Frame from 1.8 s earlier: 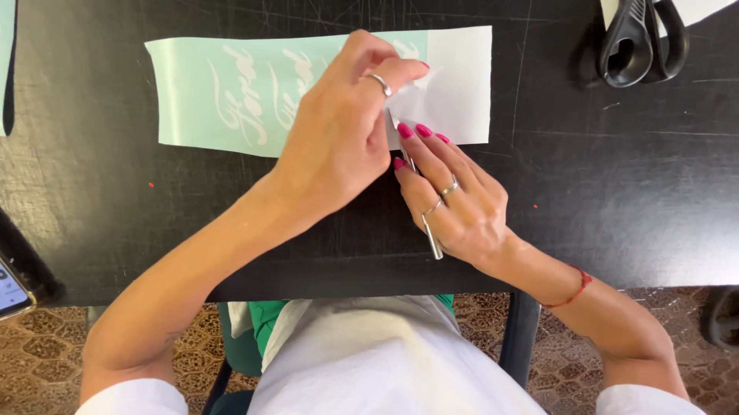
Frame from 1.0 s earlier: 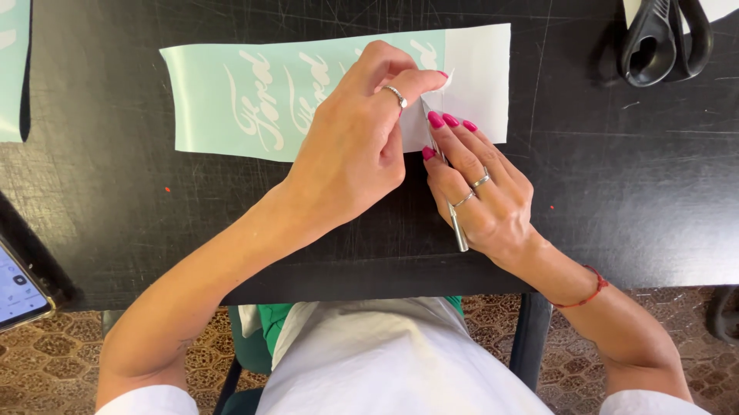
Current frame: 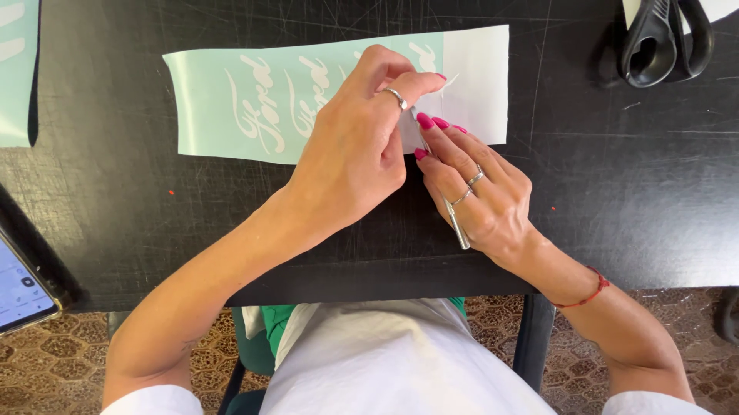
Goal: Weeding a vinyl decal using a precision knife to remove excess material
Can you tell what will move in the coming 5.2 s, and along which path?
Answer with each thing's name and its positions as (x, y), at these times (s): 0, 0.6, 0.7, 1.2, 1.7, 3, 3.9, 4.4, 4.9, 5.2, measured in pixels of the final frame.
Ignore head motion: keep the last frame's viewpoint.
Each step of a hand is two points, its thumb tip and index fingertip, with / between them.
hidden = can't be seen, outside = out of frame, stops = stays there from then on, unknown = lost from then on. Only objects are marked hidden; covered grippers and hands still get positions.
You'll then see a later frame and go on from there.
mint green Ford decal sheet: (321, 95) (327, 92) (326, 94) (331, 93) (330, 94) (340, 93) (326, 88) (322, 86) (322, 84) (316, 82)
silver precision knife: (439, 179) (443, 184) (441, 184) (440, 181) (444, 190) (442, 188) (449, 174) (448, 169) (444, 167) (441, 164)
white excess vinyl scrap: (439, 92) (439, 92) (438, 93) (439, 102) (436, 94) (444, 114) (435, 83) (432, 80) (432, 78) (424, 71)
left hand: (374, 131)/(438, 80) (379, 133)/(440, 79) (379, 134)/(440, 79) (388, 140)/(445, 85) (375, 129)/(439, 73) (392, 146)/(450, 90) (364, 124)/(437, 69) (362, 127)/(435, 65) (361, 124)/(432, 59) (367, 109)/(424, 53)
right hand: (424, 155)/(425, 162) (424, 165)/(429, 169) (422, 162)/(427, 168) (423, 160)/(428, 168) (431, 167)/(435, 174) (429, 165)/(434, 177) (427, 146)/(437, 157) (422, 142)/(434, 152) (422, 141)/(432, 154) (425, 138)/(429, 148)

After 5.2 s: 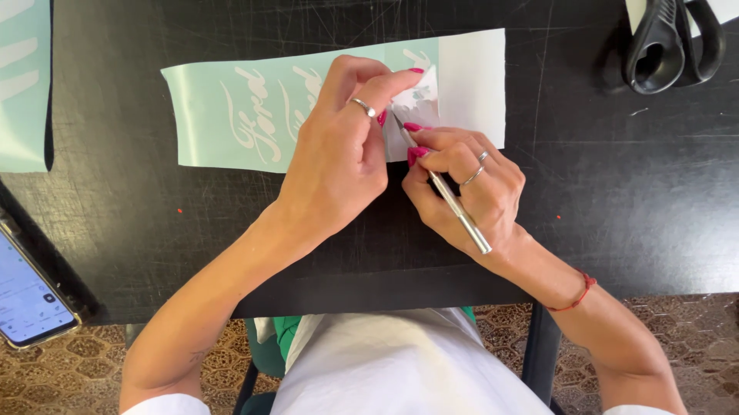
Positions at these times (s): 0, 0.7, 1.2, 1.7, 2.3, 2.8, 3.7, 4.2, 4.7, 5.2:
mint green Ford decal sheet: (312, 106) (307, 102) (308, 102) (312, 100) (313, 98) (310, 100) (315, 116) (325, 114) (331, 116) (339, 111)
silver precision knife: (439, 182) (436, 178) (434, 178) (434, 181) (431, 181) (434, 183) (485, 210) (456, 207) (453, 197) (461, 203)
white excess vinyl scrap: (418, 92) (416, 89) (417, 88) (413, 89) (414, 85) (414, 89) (424, 111) (394, 161) (396, 161) (400, 162)
left hand: (364, 130)/(418, 76) (362, 128)/(418, 66) (362, 126)/(417, 65) (357, 130)/(415, 64) (358, 127)/(419, 63) (353, 126)/(417, 61) (358, 156)/(428, 100) (376, 196)/(428, 142) (376, 189)/(438, 134) (381, 201)/(447, 149)
right hand: (422, 156)/(426, 167) (423, 154)/(422, 163) (421, 153)/(419, 163) (422, 156)/(420, 164) (414, 156)/(414, 165) (423, 155)/(421, 165) (428, 246)/(441, 216) (408, 233)/(437, 215) (408, 212)/(435, 207) (418, 216)/(438, 208)

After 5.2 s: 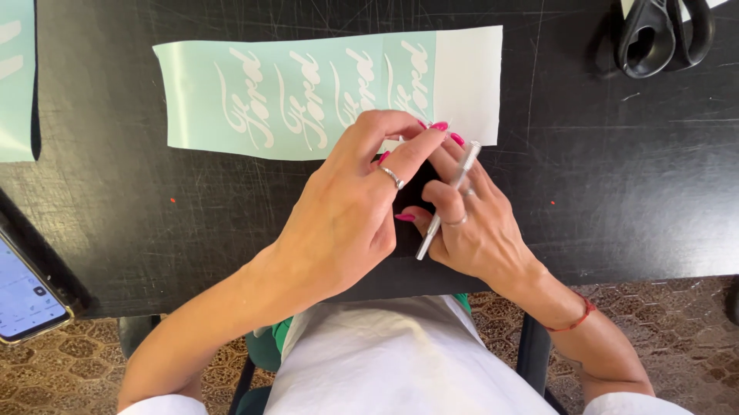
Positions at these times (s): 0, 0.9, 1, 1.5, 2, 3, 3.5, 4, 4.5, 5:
mint green Ford decal sheet: (330, 95) (315, 100) (317, 105) (325, 108) (322, 120) (321, 113) (323, 111) (324, 108) (326, 109) (321, 116)
silver precision knife: (455, 188) (492, 135) (488, 135) (492, 130) (469, 135) (470, 128) (477, 122) (471, 128) (490, 129) (486, 115)
white excess vinyl scrap: (393, 145) (386, 166) (387, 173) (405, 166) (408, 172) (403, 159) (389, 160) (382, 159) (398, 168) (406, 168)
left hand: (375, 187)/(440, 130) (382, 221)/(380, 212) (382, 222)/(385, 218) (423, 205)/(425, 208) (415, 207)/(417, 225) (393, 167)/(384, 171) (372, 166)/(354, 164) (361, 165)/(343, 164) (380, 194)/(373, 192) (398, 208)/(399, 205)
right hand: (412, 202)/(432, 193) (457, 144)/(470, 167) (447, 138)/(468, 162) (439, 133)/(460, 155) (449, 129)/(423, 137) (439, 133)/(439, 147) (448, 129)/(472, 154) (460, 123)/(425, 127) (437, 139)/(456, 154) (439, 125)/(475, 138)

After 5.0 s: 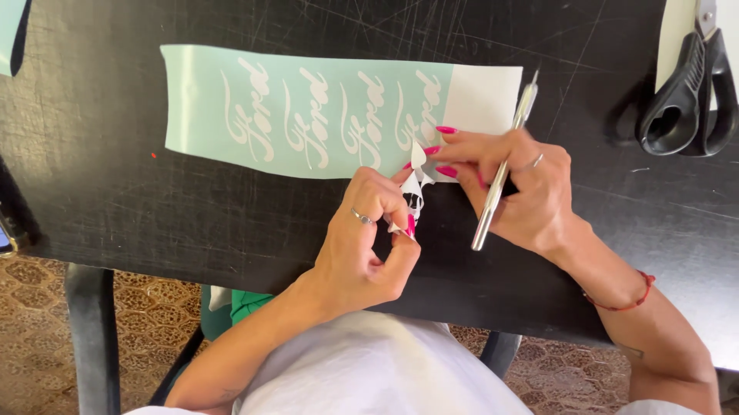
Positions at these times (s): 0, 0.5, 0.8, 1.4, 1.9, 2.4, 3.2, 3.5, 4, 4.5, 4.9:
mint green Ford decal sheet: (339, 118) (324, 130) (322, 133) (321, 134) (321, 139) (321, 145) (320, 145) (320, 154) (319, 152) (306, 155) (321, 109)
silver precision knife: (506, 161) (485, 152) (479, 154) (479, 150) (485, 149) (489, 155) (502, 151) (493, 122) (490, 115) (480, 182) (429, 239)
white excess vinyl scrap: (412, 194) (414, 196) (416, 194) (411, 195) (414, 198) (411, 205) (415, 210) (410, 247) (381, 235) (384, 230) (365, 252)
left hand: (394, 232)/(396, 230) (389, 231)/(391, 229) (388, 231)/(389, 231) (387, 224)/(380, 221) (390, 225)/(387, 226) (392, 229)/(388, 231) (390, 234)/(384, 236) (383, 255)/(378, 264) (352, 244)/(348, 250) (348, 238)/(341, 240) (338, 249)/(332, 263)
right hand: (456, 157)/(489, 181) (418, 157)/(473, 155) (427, 158)/(470, 162) (417, 155)/(472, 155) (418, 160)/(479, 155) (430, 169)/(483, 165) (446, 156)/(484, 158) (410, 144)/(471, 138) (420, 170)/(463, 142) (419, 214)/(446, 194) (392, 251)/(407, 232)

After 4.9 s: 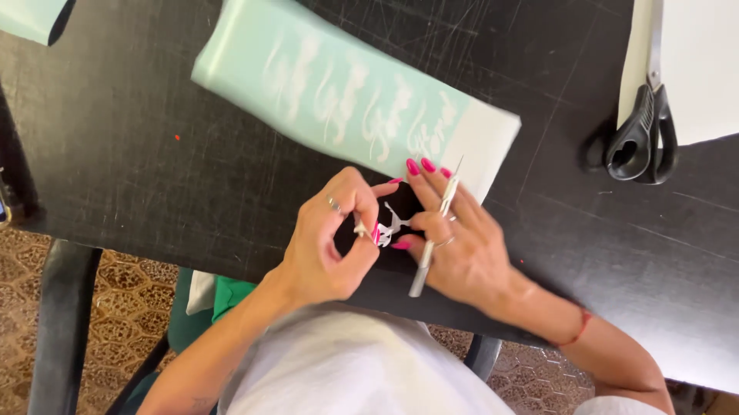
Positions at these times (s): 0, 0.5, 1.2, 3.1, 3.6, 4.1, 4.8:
mint green Ford decal sheet: (356, 98) (341, 76) (334, 69) (193, 61) (193, 61) (188, 10) (406, 100)
silver precision knife: (439, 225) (433, 216) (430, 181) (91, 123) (116, 117) (462, 137) (486, 89)
white excess vinyl scrap: (383, 231) (311, 282) (355, 293) outside outside hidden hidden
left hand: (365, 221)/(362, 232) (275, 286)/(254, 299) (335, 296)/(323, 276) outside outside (247, 130)/(200, 56) (373, 160)/(343, 114)
right hand: (405, 234)/(418, 219) (402, 209)/(413, 205) (413, 183)/(391, 171) (80, 132)/(99, 138) (49, 129)/(161, 142) (464, 128)/(448, 100) (464, 83)/(457, 94)

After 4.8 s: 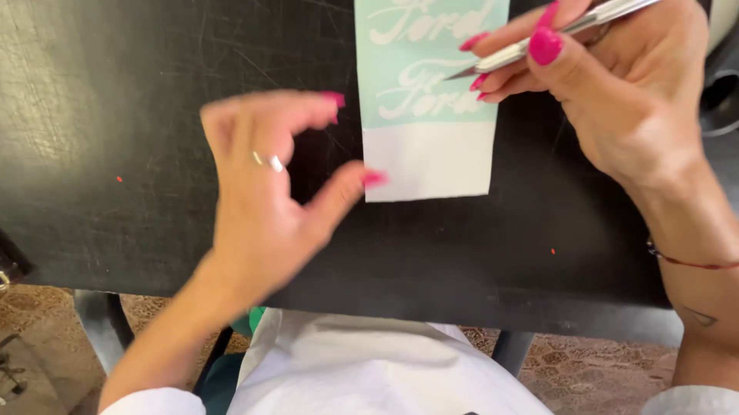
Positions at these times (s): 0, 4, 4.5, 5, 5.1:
mint green Ford decal sheet: (430, 63) (461, 120) (464, 121) (457, 123) (451, 126)
silver precision knife: (554, 38) (466, 212) (463, 211) stops
right hand: (517, 34)/(504, 51) (418, 160)/(407, 159) (429, 168)/(401, 160) (436, 183)/(382, 139) (433, 171)/(392, 147)

